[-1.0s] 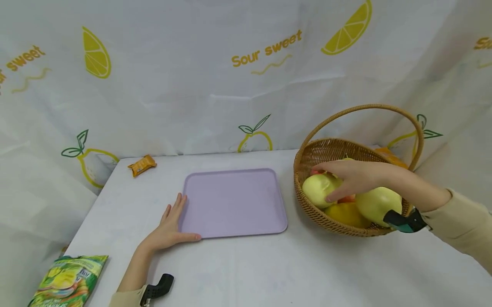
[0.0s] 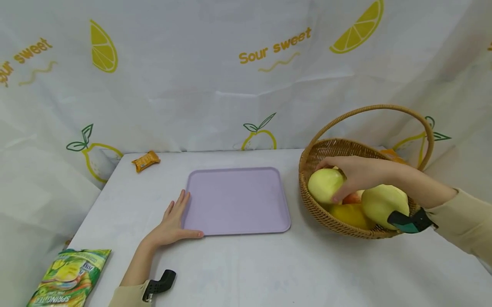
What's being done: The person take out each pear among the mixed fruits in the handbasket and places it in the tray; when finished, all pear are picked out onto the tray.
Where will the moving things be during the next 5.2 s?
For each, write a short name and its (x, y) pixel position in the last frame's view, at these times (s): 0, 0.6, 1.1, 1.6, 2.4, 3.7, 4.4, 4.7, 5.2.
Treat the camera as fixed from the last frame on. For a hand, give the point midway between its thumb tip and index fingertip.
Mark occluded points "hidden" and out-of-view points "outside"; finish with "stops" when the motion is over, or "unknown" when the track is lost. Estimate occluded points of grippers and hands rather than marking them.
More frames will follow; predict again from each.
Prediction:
pale yellow pear: (326, 185) (320, 172) (293, 163) (263, 173) (232, 179) (203, 173) stops
right hand: (330, 187) (322, 170) (295, 161) (264, 169) (236, 177) (207, 171) (206, 173) (210, 174) (218, 180)

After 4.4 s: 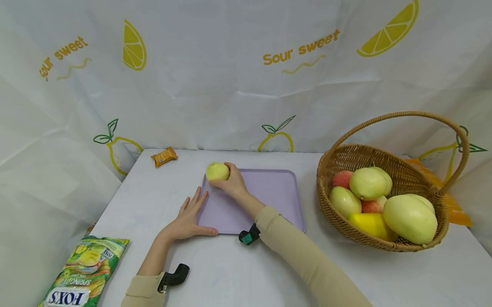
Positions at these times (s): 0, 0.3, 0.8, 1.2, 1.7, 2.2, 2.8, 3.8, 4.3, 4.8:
right hand: (223, 172) (227, 173) (234, 180) (244, 189) (260, 203) (277, 218) (298, 237) (362, 213) (372, 182) (369, 176)

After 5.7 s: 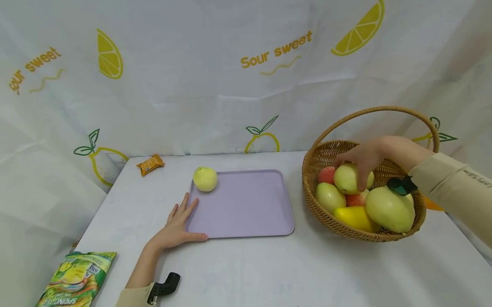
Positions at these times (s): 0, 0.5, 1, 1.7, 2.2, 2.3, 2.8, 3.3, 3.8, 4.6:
pale yellow pear: (350, 178) (342, 175) (338, 179) (314, 180) (289, 184) (283, 185) (262, 194) (250, 194) (244, 190) (239, 181)
right hand: (353, 181) (346, 174) (343, 176) (320, 178) (294, 176) (288, 177) (264, 195) (255, 195) (248, 190) (244, 179)

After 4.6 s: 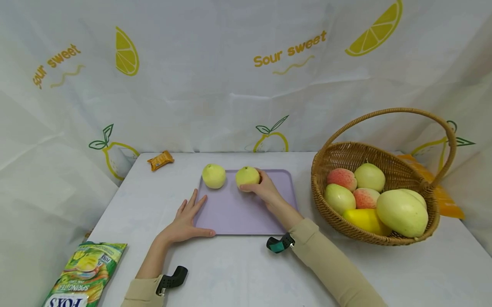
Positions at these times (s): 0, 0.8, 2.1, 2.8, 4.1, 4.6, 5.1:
right hand: (253, 178) (252, 176) (269, 206) (288, 226) (391, 210) (398, 220) (397, 221)

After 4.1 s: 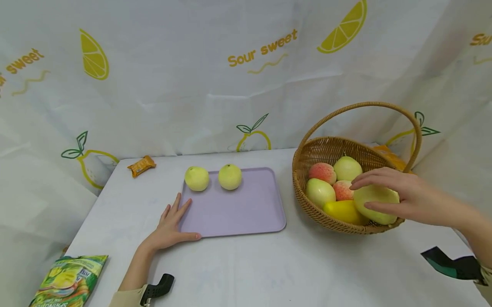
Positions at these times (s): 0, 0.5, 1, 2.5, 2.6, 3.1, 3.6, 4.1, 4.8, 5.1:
pale yellow pear: (376, 202) (377, 202) (376, 204) (314, 185) (307, 186) (281, 195) (266, 201) (263, 198) (257, 188) (260, 179)
right hand: (365, 201) (372, 210) (372, 211) (325, 168) (322, 166) (284, 198) (269, 205) (266, 200) (265, 187) (266, 179)

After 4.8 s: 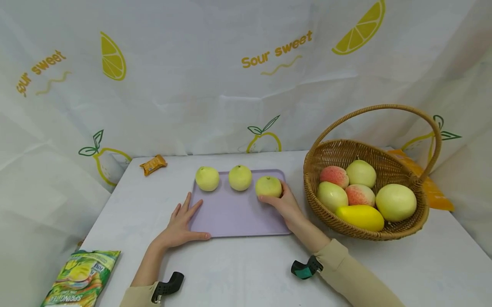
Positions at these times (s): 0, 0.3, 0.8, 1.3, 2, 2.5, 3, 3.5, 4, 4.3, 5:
pale yellow pear: (268, 189) (271, 180) stops
right hand: (275, 189) (277, 180) (277, 176) (276, 177) (279, 177) (280, 188) (282, 203) (295, 211) (318, 198) (327, 189) (334, 190)

